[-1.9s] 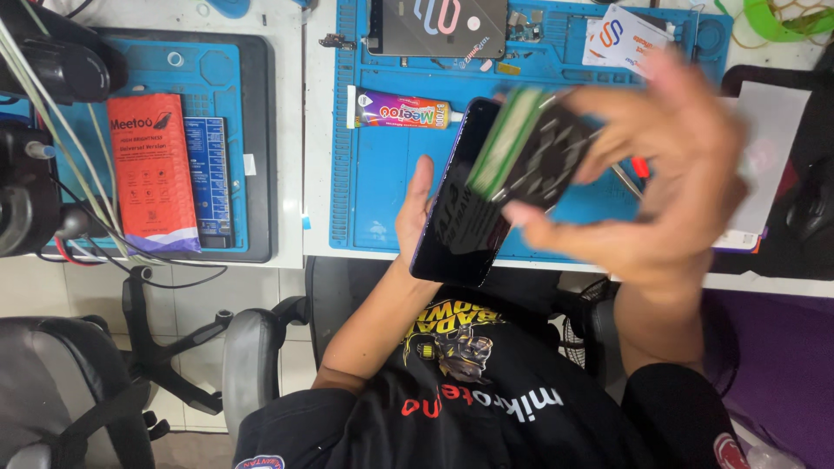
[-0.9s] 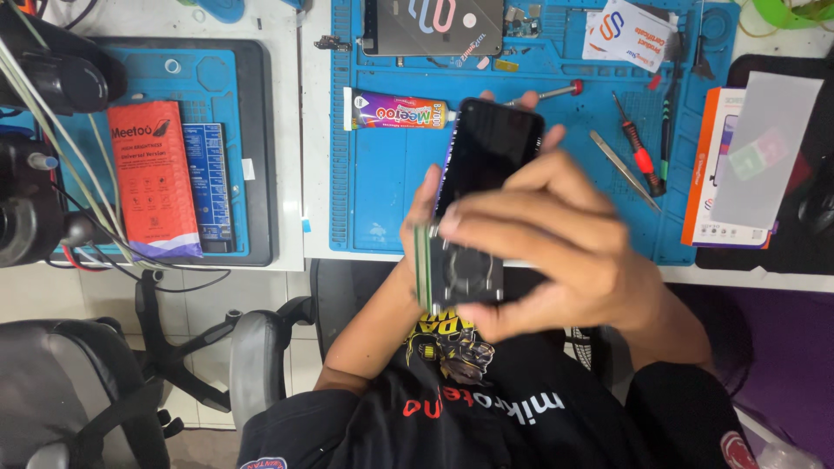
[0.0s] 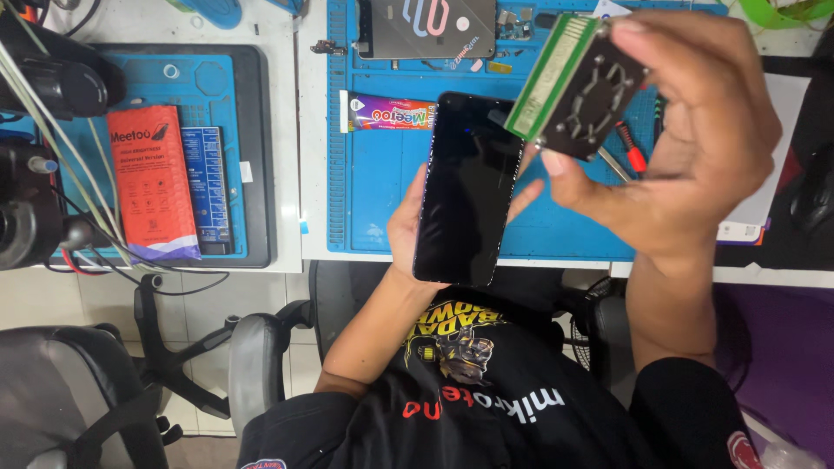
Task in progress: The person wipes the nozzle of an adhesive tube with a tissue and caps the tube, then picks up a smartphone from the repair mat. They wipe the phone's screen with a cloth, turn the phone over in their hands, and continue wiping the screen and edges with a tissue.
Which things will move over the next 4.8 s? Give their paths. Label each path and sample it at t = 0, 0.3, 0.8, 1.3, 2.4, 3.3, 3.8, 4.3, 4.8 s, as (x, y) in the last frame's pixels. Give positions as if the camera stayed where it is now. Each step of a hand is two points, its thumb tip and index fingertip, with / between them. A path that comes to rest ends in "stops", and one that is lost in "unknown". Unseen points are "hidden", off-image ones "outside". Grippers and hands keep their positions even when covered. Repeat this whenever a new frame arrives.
black and green fan lamp: (576, 86) (473, 279) (598, 135) (488, 302) (518, 91) (515, 124) (529, 111) (541, 102) (554, 125)
left hand: (425, 164)/(483, 139) (421, 174)/(481, 170) (412, 170)/(491, 128) (400, 167)/(486, 103) (421, 163)/(473, 161) (426, 163)/(480, 160) (429, 163)/(487, 159) (428, 162)/(487, 148) (425, 168)/(488, 158)
right hand: (515, 159)/(585, 45) (489, 308)/(489, 220) (583, 200)/(695, 63) (476, 342)/(504, 268) (484, 164)/(568, 35) (489, 196)/(551, 71) (499, 185)/(568, 73) (499, 192)/(567, 70) (510, 210)/(570, 103)

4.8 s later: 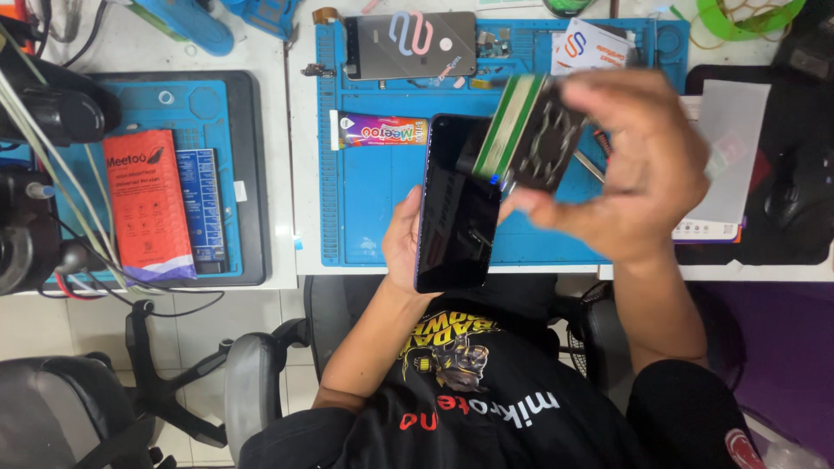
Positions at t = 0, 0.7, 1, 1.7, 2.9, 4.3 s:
black smartphone: (459, 205) (470, 202) (459, 215) (491, 217) (477, 264) (440, 176)
black and green fan lamp: (529, 134) (480, 326) (595, 181) hidden (779, 119) (779, 119)
left hand: (414, 182)/(474, 170) (427, 198)/(478, 139) (420, 188)/(455, 177) (453, 185)/(527, 143) (410, 252)/(500, 209) (382, 168)/(465, 90)
right hand: (496, 217)/(544, 115) (477, 355)/(462, 294) (524, 252)/(571, 164) unknown

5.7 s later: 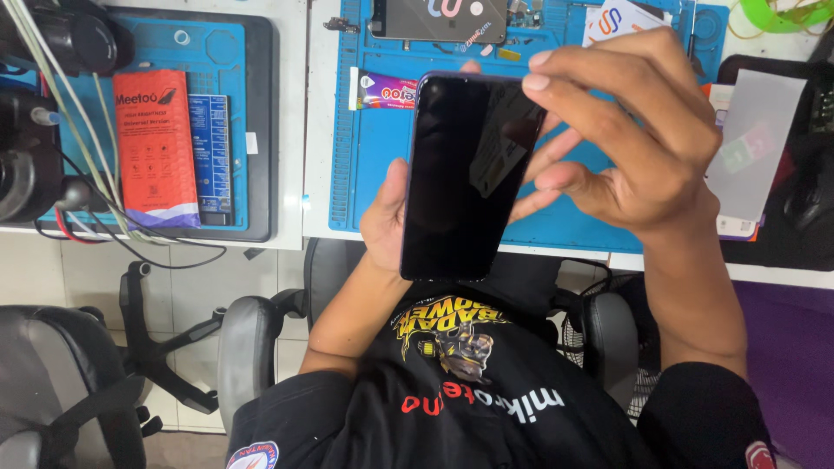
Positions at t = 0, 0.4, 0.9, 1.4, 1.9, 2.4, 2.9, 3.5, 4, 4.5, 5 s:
black smartphone: (469, 176) (468, 198) (476, 213) (476, 217) (480, 219) (483, 222) (474, 219) (472, 220) (467, 212) (462, 197) (457, 196)
left hand: (387, 156)/(475, 66) (393, 174)/(486, 97) (399, 182)/(500, 129) (407, 177)/(507, 124) (414, 181)/(512, 130) (418, 186)/(515, 136) (411, 182)/(500, 129) (410, 180)/(497, 130) (406, 172)/(489, 122) (397, 156)/(484, 104) (393, 156)/(485, 109)
right hand: (520, 183)/(529, 83) (517, 238)/(530, 121) (555, 295)/(561, 157) (556, 289)/(567, 173) (564, 308)/(557, 187) (569, 308)/(557, 191) (567, 302)/(557, 172) (577, 295)/(561, 160) (542, 328)/(518, 213) (512, 357)/(478, 251) (514, 356)/(476, 247)

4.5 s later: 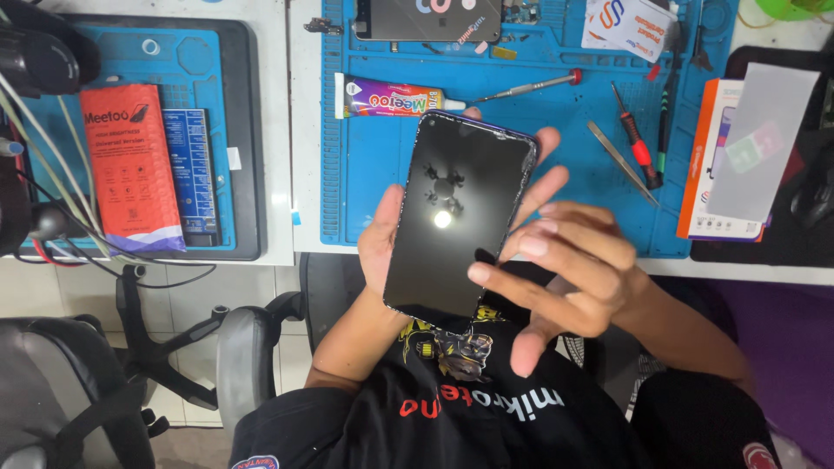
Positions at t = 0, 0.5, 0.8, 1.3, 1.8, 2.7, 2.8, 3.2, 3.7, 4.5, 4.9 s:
black smartphone: (459, 218) (454, 216) (461, 217) (454, 201) (450, 192) (463, 194) (456, 192) (451, 184) (449, 180) (402, 174) (376, 198)
left hand: (387, 177)/(481, 116) (383, 177)/(481, 120) (391, 176)/(483, 120) (390, 162)/(477, 100) (384, 155)/(470, 90) (394, 152)/(487, 98) (386, 152)/(474, 92) (375, 153)/(449, 67) (370, 153)/(445, 61) (332, 185)/(375, 63) (312, 232)/(312, 113)
right hand: (515, 383)/(477, 270) (516, 382)/(475, 266) (547, 332)/(513, 218) (529, 389)/(478, 286) (519, 359)/(478, 257) (547, 259)/(517, 159) (535, 296)/(504, 188) (541, 336)/(498, 232) (564, 348)/(509, 229) (522, 355)/(494, 248) (488, 343)/(493, 249)

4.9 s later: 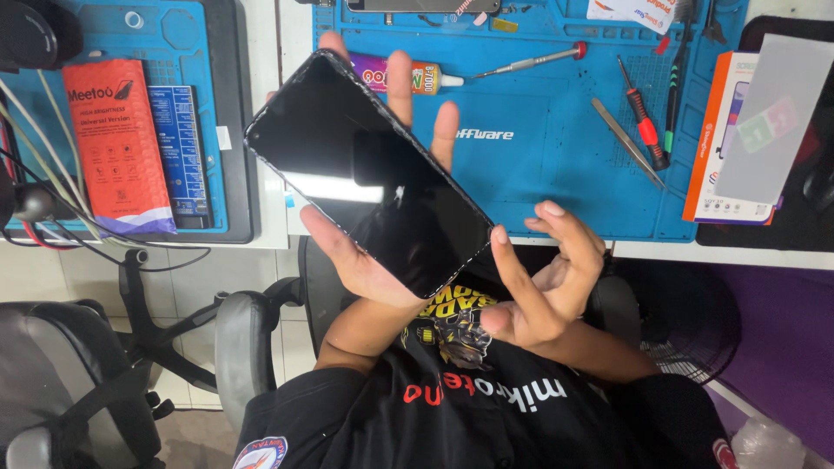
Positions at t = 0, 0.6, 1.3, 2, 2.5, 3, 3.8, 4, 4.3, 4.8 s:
black smartphone: (369, 173) (389, 160) (381, 154) (369, 157) (357, 165) (358, 167) (355, 166) (358, 168) (361, 157) (364, 153)
left hand: (300, 208)/(300, 83) (311, 169)/(352, 58) (303, 162)/(354, 50) (293, 182)/(325, 65) (279, 206)/(294, 84) (261, 186)/(298, 60) (279, 215)/(296, 72) (278, 215)/(307, 76) (288, 197)/(318, 75) (279, 180)/(325, 56)
right hand: (487, 326)/(493, 230) (535, 362)/(488, 237) (508, 348)/(490, 229) (521, 353)/(541, 232) (469, 372)/(515, 280) (469, 349)/(524, 262) (448, 380)/(494, 297) (473, 324)/(544, 240) (451, 369)/(496, 286) (472, 330)/(530, 260)

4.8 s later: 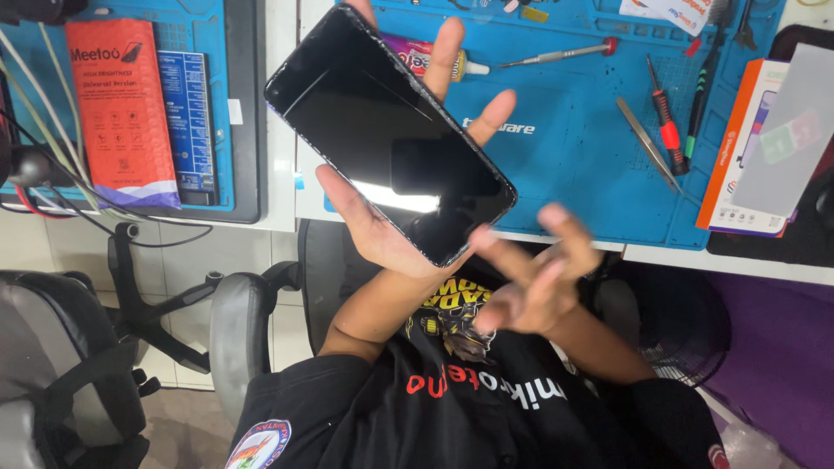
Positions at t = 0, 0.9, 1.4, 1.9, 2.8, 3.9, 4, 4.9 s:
black smartphone: (388, 135) (382, 137) (391, 133) (396, 126) (524, 142) (538, 152) (544, 158) (536, 184)
left hand: (302, 158)/(353, 30) (311, 180)/(339, 41) (313, 161)/(353, 36) (326, 144)/(361, 34) (467, 107)/(550, 107) (501, 133)/(578, 114) (506, 138)/(575, 112) (514, 163)/(574, 121)
right hand: (482, 324)/(551, 257) (448, 366)/(509, 294) (493, 295)/(571, 225) (455, 331)/(515, 252) (497, 322)/(536, 244) (492, 356)/(494, 264) (501, 337)/(514, 244) (570, 263)/(665, 156)

